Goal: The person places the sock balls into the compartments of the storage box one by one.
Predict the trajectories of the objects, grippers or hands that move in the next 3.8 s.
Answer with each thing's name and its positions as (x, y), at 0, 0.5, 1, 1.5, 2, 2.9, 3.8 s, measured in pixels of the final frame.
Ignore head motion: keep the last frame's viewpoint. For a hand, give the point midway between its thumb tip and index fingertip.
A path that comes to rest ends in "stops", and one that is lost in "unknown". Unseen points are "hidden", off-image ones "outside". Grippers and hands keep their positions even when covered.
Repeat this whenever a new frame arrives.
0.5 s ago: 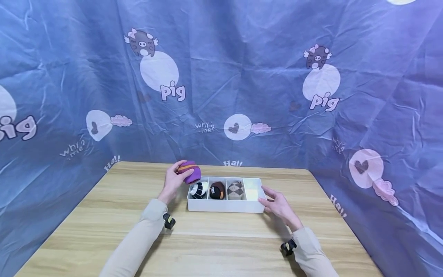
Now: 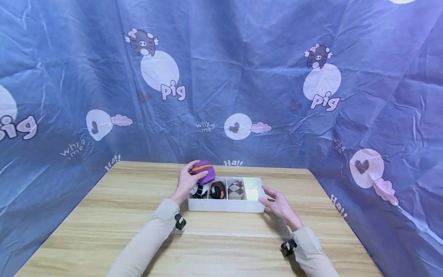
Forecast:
purple sock ball with orange stripe: (204, 172) (217, 173) (229, 176) (238, 178) (249, 182) (253, 186) (253, 192)
left hand: (207, 167) (220, 169) (232, 173) (243, 176) (255, 180) (260, 183) (245, 178)

